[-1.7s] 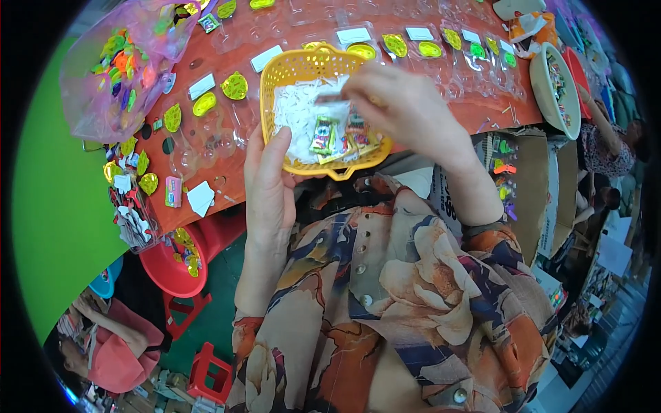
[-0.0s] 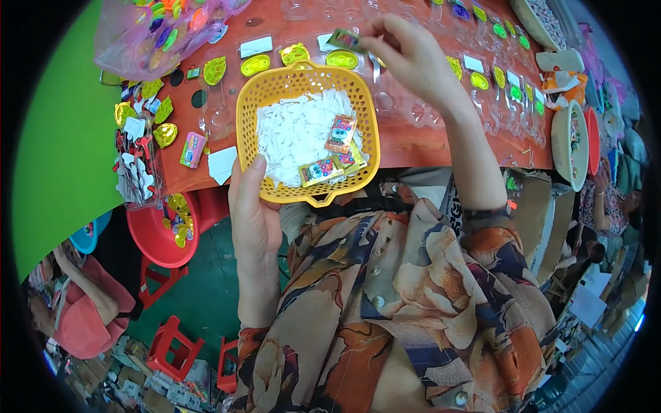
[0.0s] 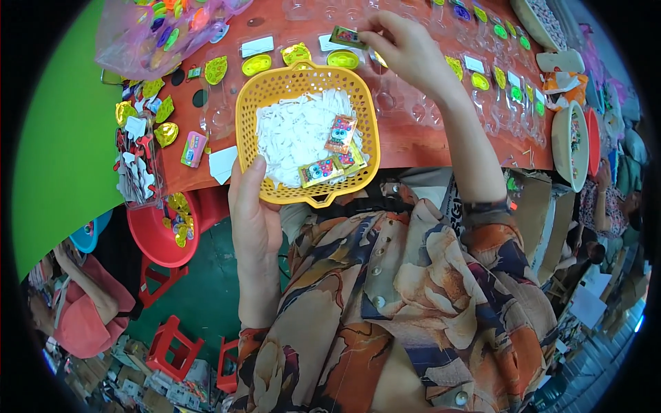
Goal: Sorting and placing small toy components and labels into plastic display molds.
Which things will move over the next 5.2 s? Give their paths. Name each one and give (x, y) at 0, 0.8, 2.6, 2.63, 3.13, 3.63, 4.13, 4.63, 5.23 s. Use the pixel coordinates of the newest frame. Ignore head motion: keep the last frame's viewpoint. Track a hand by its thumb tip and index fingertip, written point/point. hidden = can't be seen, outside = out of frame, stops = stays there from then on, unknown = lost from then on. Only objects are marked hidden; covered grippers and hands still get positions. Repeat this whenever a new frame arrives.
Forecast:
yellow plastic basket of white slips: (308, 134) (297, 132) (423, 116) (430, 119) (480, 143) (501, 130) (500, 142) (493, 137) (483, 154)
orange candy packet: (341, 134) (333, 139) (253, 47) stops
yellow candy packet: (319, 170) (313, 165) (423, 155) (429, 156) (470, 168) (496, 158) (497, 165) (512, 128) (475, 67)
yellow candy packet: (350, 160) (345, 155) (437, 161) (442, 163) (482, 176) (495, 175) (506, 175) (502, 164) (493, 186)
left hand: (254, 160)/(259, 138) (249, 159)/(254, 134) (397, 123)/(385, 99) (405, 122)/(396, 100) (463, 129)/(452, 117) (494, 126)/(483, 113) (491, 132)/(483, 125) (481, 123)/(468, 115) (464, 132)/(452, 127)
right hand: (361, 39)/(363, 35) (349, 130)/(342, 125) (432, 113)/(436, 105) (439, 119)/(444, 111) (517, 79)/(520, 75) (500, 147)/(506, 135) (508, 143)/(507, 134) (519, 128)/(512, 121) (482, 61)/(480, 54)

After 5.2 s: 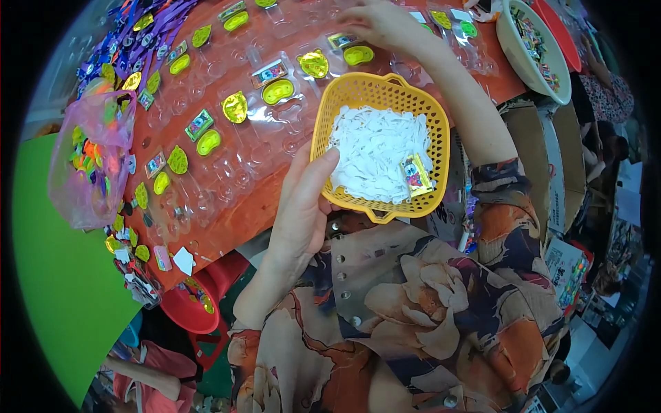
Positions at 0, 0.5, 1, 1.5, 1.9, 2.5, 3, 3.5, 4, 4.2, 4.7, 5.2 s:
yellow plastic basket of white slips: (380, 147) (338, 85) (371, 100) (373, 94) (399, 101) (419, 104) (430, 127) (439, 135) (435, 137) (434, 137) hidden hidden
yellow candy packet: (416, 176) (375, 95) (423, 31) (413, 16) stops
yellow candy packet: hidden hidden hidden hidden hidden hidden hidden hidden (466, 10) (459, 16) (456, 16) (453, 16)
left hand: (327, 147)/(334, 135) (323, 111)/(292, 93) (335, 121)/(320, 101) (338, 113)/(327, 93) (371, 113)/(356, 93) (381, 106)/(378, 96) (390, 127)/(382, 111) (404, 133)/(392, 115) unknown
right hand: (350, 26)/(346, 18) (390, 109)/(400, 95) (439, 38)/(433, 27) (434, 36)/(428, 25) (426, 115)/(421, 98) (459, 21)/(454, 11) (525, 51)/(528, 47) (540, 60)/(539, 56) (484, 16)/(484, 13) (473, 22)/(471, 15) (471, 35)/(460, 18) (461, 18)/(456, 7)

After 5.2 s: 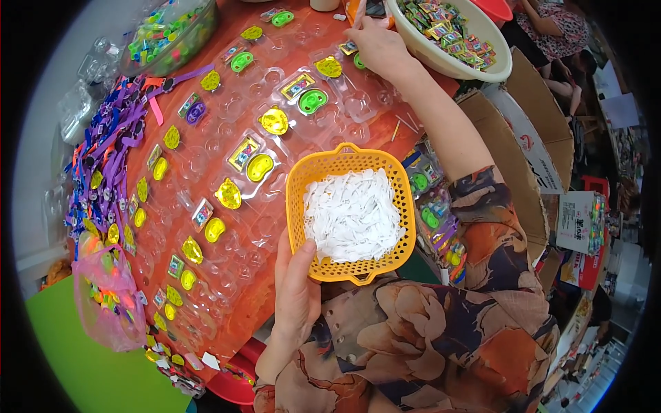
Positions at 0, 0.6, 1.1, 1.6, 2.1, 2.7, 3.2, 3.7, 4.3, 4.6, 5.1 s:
yellow plastic basket of white slips: hidden (344, 213) (340, 216) (340, 219) (341, 219) (313, 174) (464, 41) (453, 33) (443, 38) stops
right hand: (358, 44)/(349, 34) (355, 35)/(359, 35) (345, 55)/(345, 46) (355, 55)/(352, 46) (348, 52)/(350, 43) (376, 183)/(363, 138) (511, 50)/(504, 41) (473, 33)/(480, 30) (374, 90)/(367, 77) (351, 136)/(341, 116) (263, 327)/(247, 339)

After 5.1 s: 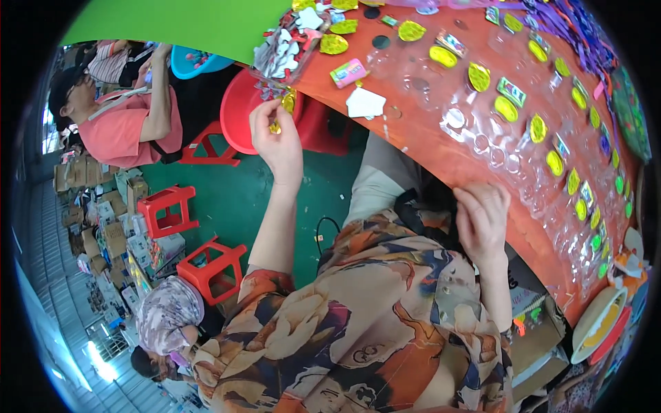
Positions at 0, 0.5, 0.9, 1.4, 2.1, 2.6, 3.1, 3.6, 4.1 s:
bunch of red and white T-shaped pieces: hidden hidden hidden (255, 47) (430, 124) (451, 184) (438, 156) (439, 142) (448, 144)
white T-shaped piece: hidden hidden hidden hidden (453, 111) (479, 199) (506, 148) (496, 132) (494, 125)
left hand: (281, 110)/(279, 103) (291, 52)/(278, 48) (288, 50)/(280, 48) (247, 45)/(252, 47) (422, 97)/(426, 107) (455, 161)/(455, 171) (433, 131)/(435, 140) (427, 116)/(433, 128) (433, 117)/(439, 127)
right hand: (462, 203)/(460, 190) (436, 192)/(431, 176) (434, 189)/(428, 172) (433, 187)/(426, 169) (481, 124)/(474, 99) (488, 216)/(496, 206) (511, 160)/(516, 156) (492, 156)/(496, 150) (473, 140)/(480, 133)

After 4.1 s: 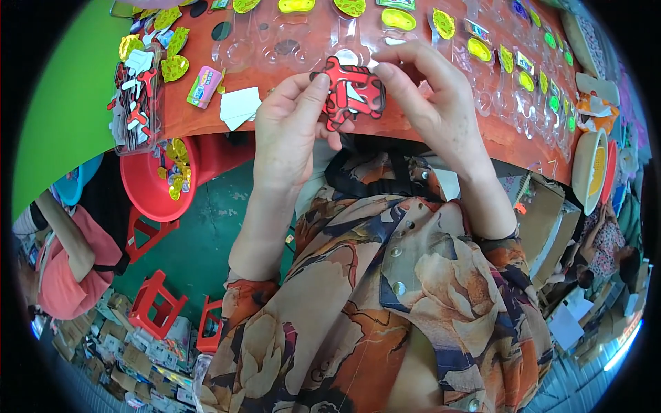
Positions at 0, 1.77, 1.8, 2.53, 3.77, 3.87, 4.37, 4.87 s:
bunch of red and white T-shaped pieces: (351, 93) (287, 95) (285, 95) (285, 92) (367, 91) (377, 91) (410, 109) (414, 114)
white T-shaped piece: (356, 75) (294, 25) (294, 24) (292, 20) (291, 31) stops
red T-shaped piece: hidden hidden hidden hidden (369, 59) (402, 47) (513, 106) (482, 73)
left hand: (317, 74)/(330, 81) (278, 101)/(277, 88) (275, 101)/(274, 88) (274, 98)/(277, 87) (354, 80)/(357, 79) (365, 82)/(366, 81) (402, 101)/(400, 98) (405, 108)/(403, 104)
right hand: (378, 74)/(382, 62) (319, 31)/(311, 22) (318, 29)/(312, 20) (317, 23)/(315, 11) (389, 47)/(383, 49) (418, 42)/(411, 45) (518, 105)/(518, 100) (481, 83)/(484, 75)

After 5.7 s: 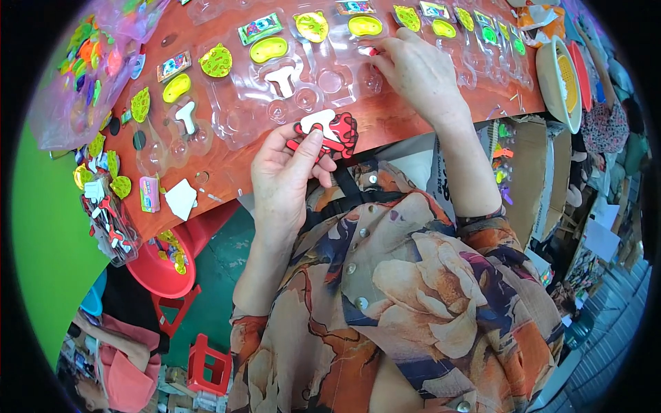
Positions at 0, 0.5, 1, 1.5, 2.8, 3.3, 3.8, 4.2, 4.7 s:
bunch of red and white T-shaped pieces: (327, 133) (353, 137) (364, 135) (373, 119) (396, 110) (412, 113) (427, 138) (431, 129) (428, 131)
white T-shaped piece: hidden hidden hidden hidden hidden hidden (431, 127) (438, 105) (459, 101)
left hand: (315, 133)/(317, 127) (342, 134)/(343, 129) (356, 133)/(355, 127) (371, 116)/(367, 111) (398, 115)/(391, 105) (418, 111)/(411, 101) (436, 136)/(431, 119) (443, 125)/(433, 111) (436, 130)/(431, 118)
right hand: (378, 57)/(384, 46) (381, 58)/(387, 49) (395, 56)/(392, 47) (388, 78)/(370, 50) (417, 118)/(409, 112) (426, 130)/(422, 126) (447, 133)/(439, 125) (453, 115)/(447, 108) (474, 97)/(465, 91)

